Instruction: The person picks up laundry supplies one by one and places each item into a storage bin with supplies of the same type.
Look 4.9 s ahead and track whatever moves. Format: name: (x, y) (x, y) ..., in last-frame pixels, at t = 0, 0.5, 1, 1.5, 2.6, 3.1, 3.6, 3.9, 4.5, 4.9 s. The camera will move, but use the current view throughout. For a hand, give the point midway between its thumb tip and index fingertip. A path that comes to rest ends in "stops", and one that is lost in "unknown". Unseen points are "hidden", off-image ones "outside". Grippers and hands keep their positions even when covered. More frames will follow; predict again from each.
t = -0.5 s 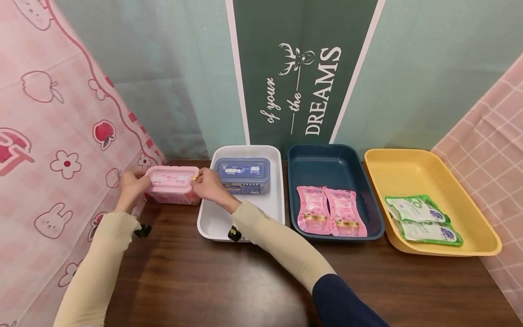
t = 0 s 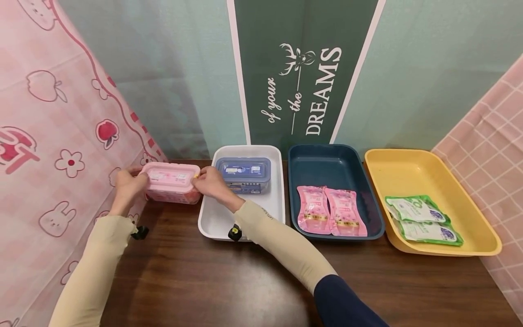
pink plastic box of laundry pods: (172, 182) (173, 181) (168, 178) (174, 175) (200, 179) (213, 183) (222, 191) (227, 193) (233, 196) (236, 197)
left hand: (144, 172) (143, 172) (136, 170) (139, 166) (168, 171) (180, 173) (192, 180) (198, 181) (205, 183) (207, 184)
right hand: (197, 179) (202, 178) (200, 173) (207, 168) (235, 174) (249, 179) (259, 187) (264, 190) (270, 193) (270, 194)

